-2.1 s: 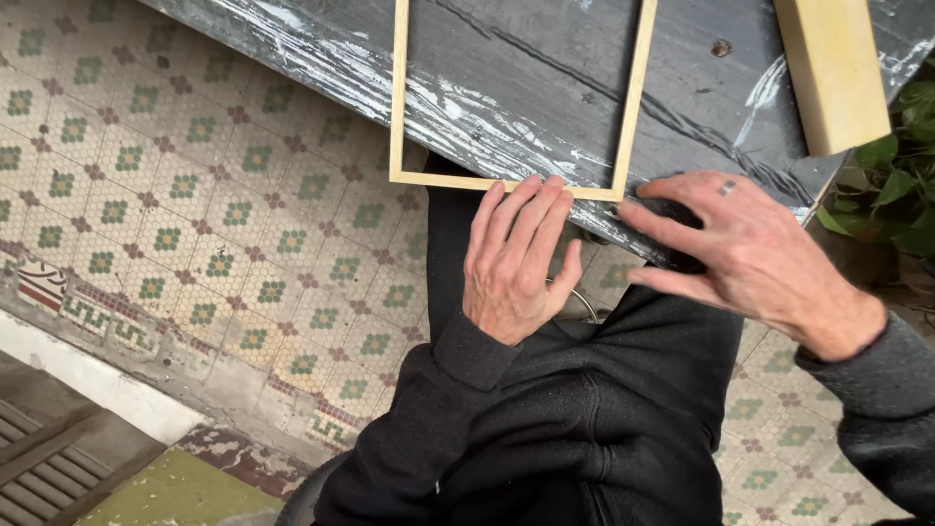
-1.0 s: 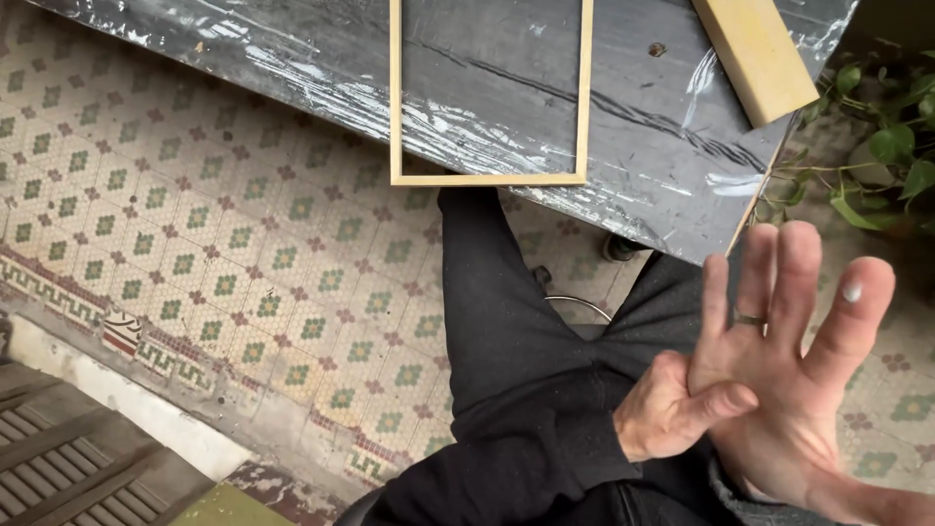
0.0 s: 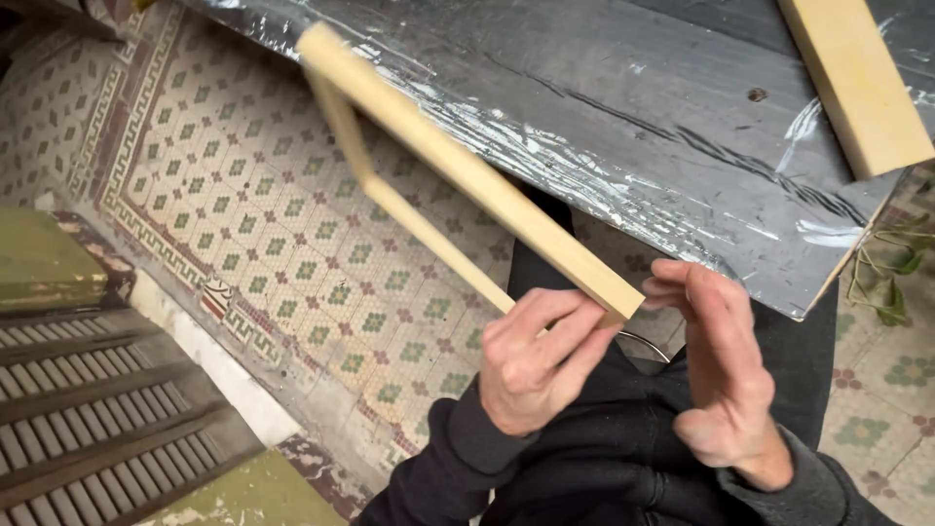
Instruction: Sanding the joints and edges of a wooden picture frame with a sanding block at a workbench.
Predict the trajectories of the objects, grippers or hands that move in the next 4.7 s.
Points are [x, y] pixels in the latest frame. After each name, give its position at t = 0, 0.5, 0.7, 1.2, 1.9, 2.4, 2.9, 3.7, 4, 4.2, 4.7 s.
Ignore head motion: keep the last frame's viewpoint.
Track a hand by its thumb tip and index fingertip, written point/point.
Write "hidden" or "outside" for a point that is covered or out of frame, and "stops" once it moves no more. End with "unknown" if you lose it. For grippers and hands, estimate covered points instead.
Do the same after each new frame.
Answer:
light wooden picture frame: [453, 212] [456, 259] [494, 243] [490, 238] [479, 236] [484, 238] [487, 241] [500, 242] [506, 247] stops
left hand: [606, 323]/[605, 300] [636, 344]/[629, 318] [637, 352]/[619, 320] [644, 348]/[630, 319] [655, 347]/[637, 319] [651, 345]/[634, 321] [660, 353]/[642, 325] [661, 352]/[643, 322] [660, 355]/[639, 325] [660, 356]/[635, 326] [650, 357]/[629, 329]
right hand: [682, 422]/[698, 277] [632, 421]/[685, 293] [624, 431]/[670, 286] [607, 443]/[659, 300] [670, 443]/[670, 302] [661, 431]/[666, 341] [698, 459]/[672, 309] [681, 436]/[672, 303] [694, 436]/[692, 345] [654, 392]/[710, 301] [640, 430]/[724, 340]

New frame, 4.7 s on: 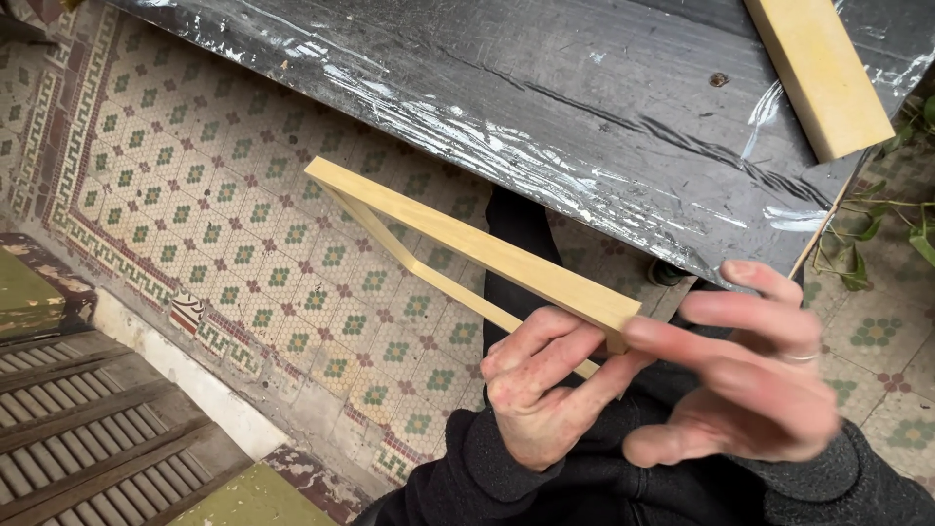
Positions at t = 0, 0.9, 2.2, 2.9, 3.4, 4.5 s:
light wooden picture frame: [470, 266] [433, 308] [455, 347] [475, 351] [471, 346] [443, 323]
left hand: [635, 357]/[612, 330] [320, 298]/[308, 252] [600, 370]/[575, 298] [616, 391]/[591, 313] [626, 381]/[590, 310] [236, 306]/[259, 257]
right hand: [631, 441]/[715, 343] [567, 396]/[672, 309] [628, 423]/[653, 346] outside/[666, 387] [718, 440]/[683, 398] [654, 385]/[770, 275]

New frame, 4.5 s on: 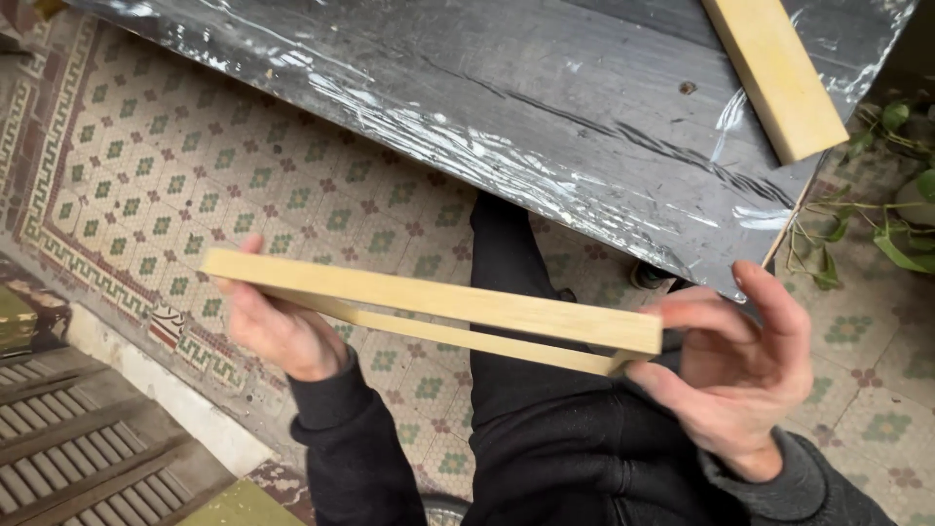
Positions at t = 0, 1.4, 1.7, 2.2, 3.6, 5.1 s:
light wooden picture frame: [435, 311] [437, 327] [434, 318] [439, 321] [448, 319] [461, 321]
left hand: [228, 293]/[253, 246] [618, 373]/[609, 289] [616, 373]/[613, 289] [616, 386]/[615, 294] [610, 366]/[609, 290] [316, 328]/[340, 277]
right hand: [639, 373]/[750, 265] [707, 422]/[692, 326] [685, 443]/[651, 355] [671, 460]/[658, 376] [643, 331]/[625, 186] [579, 346]/[670, 264]

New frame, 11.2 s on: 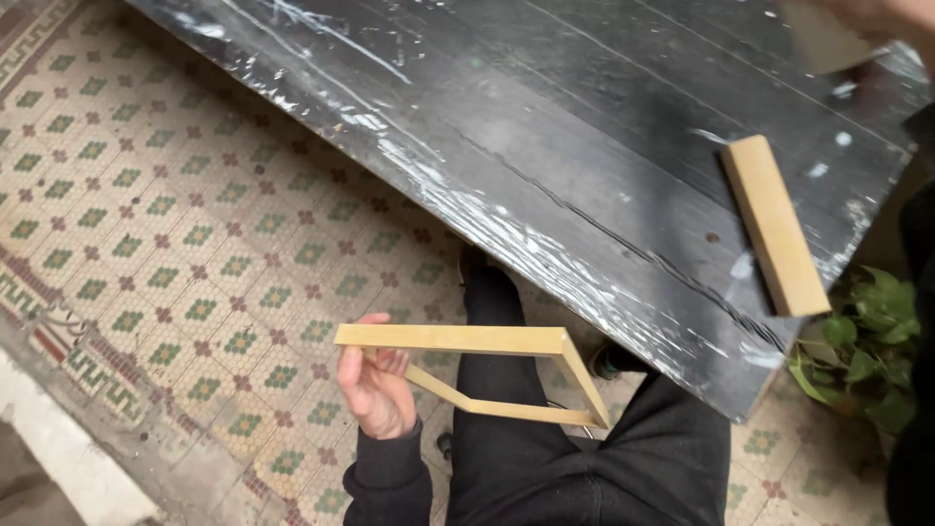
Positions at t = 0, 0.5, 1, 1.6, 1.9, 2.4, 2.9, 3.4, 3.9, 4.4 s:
light wooden picture frame: [475, 373] [494, 372] [494, 370] [474, 404] [473, 503] [465, 495] [469, 484] [487, 489] [510, 484] [517, 479]
left hand: [351, 344]/[380, 317] [367, 333]/[399, 311] [353, 341]/[386, 313] [493, 488]/[412, 443] [580, 474]/[553, 408] [595, 475]/[565, 418] [597, 476]/[575, 413] [607, 507]/[593, 432] [619, 517]/[617, 438] [624, 513]/[623, 435]

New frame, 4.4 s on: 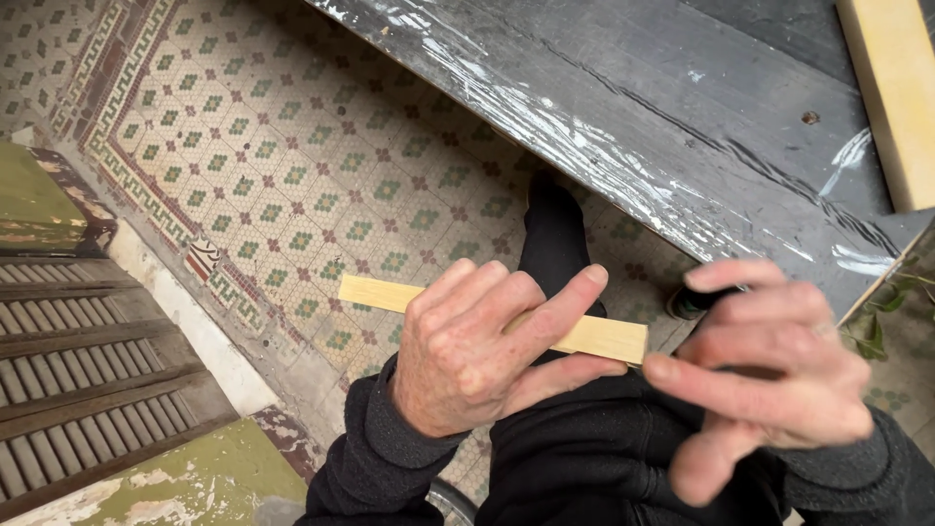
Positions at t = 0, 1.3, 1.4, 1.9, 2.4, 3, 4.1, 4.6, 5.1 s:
light wooden picture frame: [492, 316] [486, 324] [487, 324] [488, 331] [485, 327] [491, 325] [494, 326] [569, 195] [560, 123]
left hand: [608, 360]/[597, 270] [610, 363]/[594, 274] [612, 366]/[596, 276] [614, 375]/[599, 285] [608, 370]/[597, 279] [609, 368]/[597, 277] [626, 354]/[613, 269] [469, 26]/[463, 50] outside/[496, 27]
right hand: [685, 499]/[660, 370] [707, 500]/[679, 337] [685, 502]/[659, 353] [709, 479]/[668, 316] [860, 504]/[696, 327] outside/[660, 398] [668, 299]/[682, 167] [835, 295]/[821, 275] outside

